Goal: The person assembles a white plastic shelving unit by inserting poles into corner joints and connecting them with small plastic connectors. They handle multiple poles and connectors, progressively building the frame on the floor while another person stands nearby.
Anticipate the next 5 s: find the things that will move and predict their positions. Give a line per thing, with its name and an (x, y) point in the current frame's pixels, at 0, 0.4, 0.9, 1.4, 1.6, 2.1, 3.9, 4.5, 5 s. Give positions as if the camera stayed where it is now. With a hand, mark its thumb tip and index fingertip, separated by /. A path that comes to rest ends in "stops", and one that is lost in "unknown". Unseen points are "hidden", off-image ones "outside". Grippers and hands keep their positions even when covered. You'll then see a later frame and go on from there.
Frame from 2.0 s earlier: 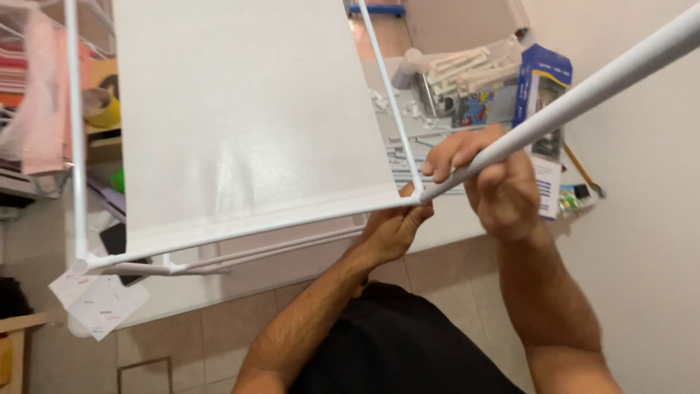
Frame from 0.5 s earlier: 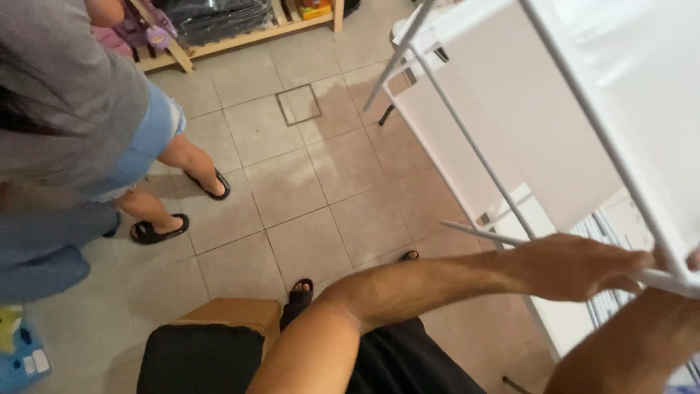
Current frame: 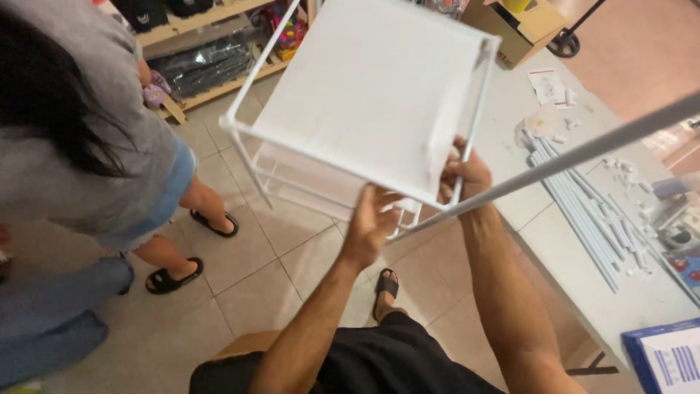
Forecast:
white shelving unit frame with fabric shelves: (372, 98) (341, 174) (350, 207) (343, 195) (342, 191) (342, 195) (367, 192) (372, 206) (373, 205)
long white pole: (569, 161) (473, 115) (470, 215) (464, 167) (464, 167) (464, 167) (464, 167) (464, 167) hidden
long white pole: hidden hidden hidden hidden hidden hidden (519, 210) (426, 248) (414, 251)
left hand: (402, 215)/(393, 183) (334, 217)/(327, 215) (358, 251)/(356, 253) (386, 239)/(386, 238) (341, 253)/(339, 254) (346, 261)/(341, 269) (382, 269)/(376, 271) (379, 257)/(381, 259) (377, 251)/(384, 257)
right hand: (448, 167)/(452, 140) (400, 202)/(397, 191) (402, 225)/(400, 218) (422, 153)/(412, 165) (450, 184)/(442, 186) (547, 219)/(548, 219) (546, 203)/(530, 222) (420, 253)/(415, 259) (413, 262)/(409, 269)

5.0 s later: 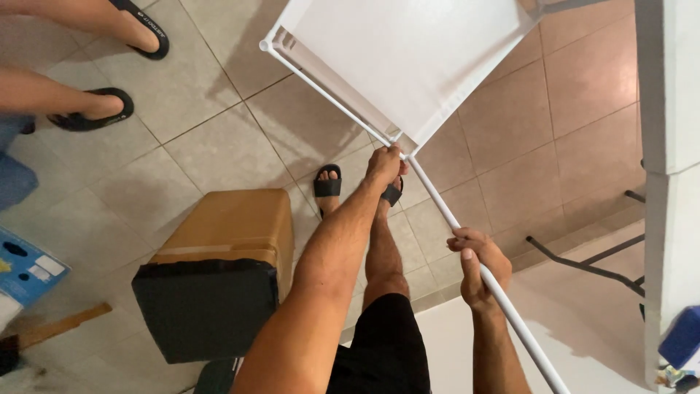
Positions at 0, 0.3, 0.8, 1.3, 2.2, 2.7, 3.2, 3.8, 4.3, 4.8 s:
white shelving unit frame with fabric shelves: (405, 46) (404, 50) (402, 49) (389, 31) (378, 51) (409, 47) stops
long white pole: hidden hidden hidden outside (682, 33) outside outside outside hidden hidden
long white pole: (489, 279) (479, 281) (501, 274) (501, 272) outside outside outside outside hidden hidden
shorter white pole: hidden hidden hidden hidden hidden hidden outside outside (626, 261) (504, 237)
left hand: (395, 144)/(404, 153) (395, 147)/(405, 155) (397, 148)/(406, 153) (342, 111)/(341, 113) (354, 159)/(354, 159) (403, 170)/(399, 159) (427, 193)/(421, 184) (423, 199)/(419, 189) (384, 198)/(380, 191) (300, 114)/(262, 111)
right hand: (466, 246)/(452, 246) (457, 248)/(444, 254) (441, 202)/(434, 229) (433, 203)/(428, 214) (573, 111)/(640, 79) outside outside outside (584, 222)/(575, 225) (483, 210)/(470, 216)

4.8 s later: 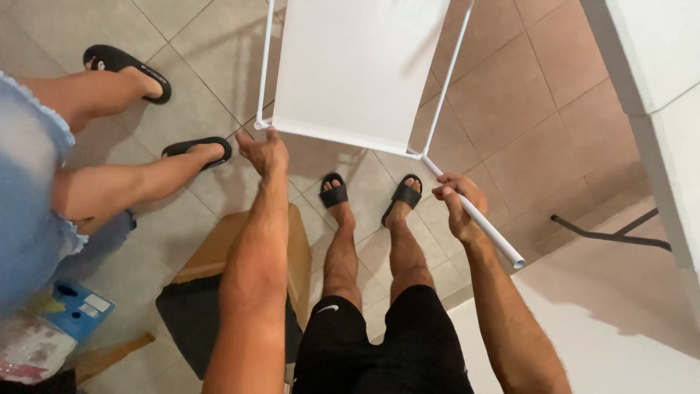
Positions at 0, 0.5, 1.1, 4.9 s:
white shelving unit frame with fabric shelves: (359, 66) (349, 75) (334, 64) (327, 118)
shorter white pole: (472, 211) (480, 197) (506, 148) (502, 110)
left hand: (273, 130)/(240, 133) (263, 120)/(260, 119) (291, 162)/(288, 159) unknown
right hand: (446, 188)/(437, 196) (444, 175)/(438, 189) (466, 129)/(461, 136) outside

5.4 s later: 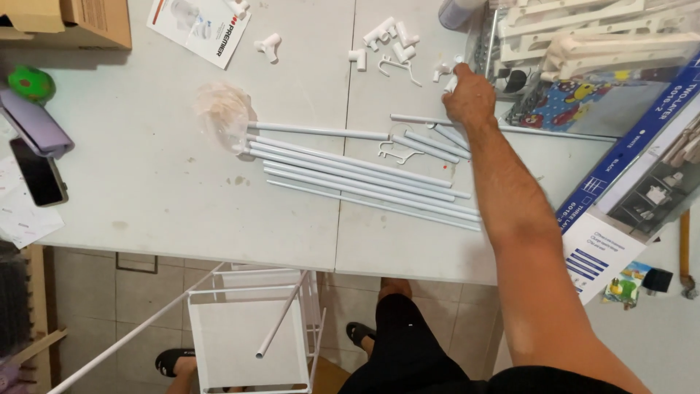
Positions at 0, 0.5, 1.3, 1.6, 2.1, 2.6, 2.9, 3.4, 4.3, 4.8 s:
white shelving unit frame with fabric shelves: (247, 341) (247, 341) (247, 341) (247, 341) (247, 341) (247, 341) (247, 341) (247, 341) (247, 341) (232, 367)
long white pole: (137, 331) (137, 331) (137, 331) (137, 331) (137, 331) (137, 331) (137, 331) (137, 331) (137, 331) (116, 363)
shorter white pole: (280, 317) (280, 317) (280, 317) (280, 317) (280, 317) (283, 319) (284, 317) (290, 306) (290, 313) (263, 297)
small white plastic connector: hidden hidden hidden hidden hidden (309, 282) hidden hidden (305, 282) (261, 271)
small white plastic connector: (452, 83) (411, 120) outside outside outside (252, 365) (255, 364) (261, 352) outside outside
right hand: (446, 97)/(459, 73) (403, 140)/(412, 105) outside outside outside (262, 370)/(263, 357) (260, 369)/(262, 362) (265, 356)/(268, 348) (255, 374)/(252, 357) (215, 364)/(220, 347)

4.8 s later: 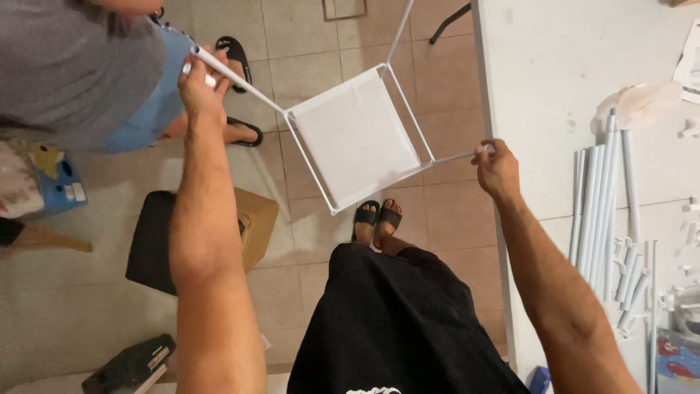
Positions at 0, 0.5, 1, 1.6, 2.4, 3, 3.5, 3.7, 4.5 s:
white shelving unit frame with fabric shelves: (358, 138) (368, 134) (374, 139) (380, 139) stops
long white pole: (399, 31) (353, 11) (339, 12) stops
long white pole: (238, 81) (256, 154) (248, 173) (244, 179) (227, 184) (234, 179) (232, 176) (232, 174) (263, 171)
shorter white pole: (456, 156) (471, 98) (470, 100) (476, 96) stops
small white plastic connector: (486, 150) (499, 77) (503, 76) stops
small white plastic connector: (209, 80) (232, 173) (360, 183) (237, 170) (226, 178) (244, 173) (244, 171) (249, 169) (258, 179)
small white plastic connector: (186, 69) (210, 167) (224, 174) (238, 169) (224, 175) (228, 173) (223, 172) (222, 170) (257, 176)
left hand: (196, 55)/(206, 47) (217, 153)/(225, 142) (238, 167)/(245, 156) (247, 170)/(260, 166) (229, 175)/(246, 179) (233, 175)/(249, 173) (228, 173)/(247, 175) (227, 174)/(246, 175) (262, 178)/(280, 175)
right hand: (482, 144)/(481, 142) (505, 101)/(519, 91) (350, 194)/(354, 174) (233, 179)/(239, 160) (219, 182)/(224, 171) (247, 179)/(248, 169) (238, 176)/(247, 164) (244, 175)/(254, 164) (260, 184)/(269, 174)

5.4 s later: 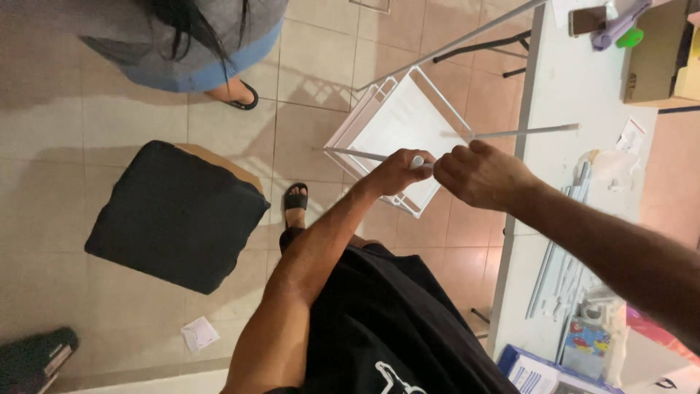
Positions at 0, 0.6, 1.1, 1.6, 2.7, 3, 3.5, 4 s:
white shelving unit frame with fabric shelves: (402, 136) (402, 136) (402, 136) (402, 136) (402, 136) (395, 143) (407, 149) (393, 148)
long white pole: (481, 31) (481, 31) (481, 31) (481, 31) (481, 31) (501, 9) (533, 28) (495, 28)
long white pole: (374, 156) (376, 159) (390, 153) (390, 153) (391, 146) (392, 144) (420, 159) (410, 166)
small white plastic connector: (571, 127) (571, 127) (571, 127) (571, 127) (563, 121) (561, 119) (579, 130) (548, 129)
small white plastic connector: (445, 172) (446, 171) (443, 156) (443, 156) (440, 139) (439, 135) (415, 164) (403, 176)
small white plastic connector: (417, 162) (420, 164) (430, 207) (484, 203) hidden hidden hidden hidden
left hand: (436, 176)/(435, 177) (439, 170)/(439, 172) (441, 219)/(443, 195) (466, 162)/(455, 148) (506, 156)/(496, 114) (510, 137)/(509, 113) (433, 173)/(435, 165) (415, 175)/(425, 183)
right hand: (446, 179)/(450, 177) (442, 184)/(448, 157) (482, 227)/(484, 209) (474, 202)/(469, 198) (344, 146)/(342, 129) (374, 149)/(375, 136) (434, 193)/(431, 190) (452, 200)/(449, 205)

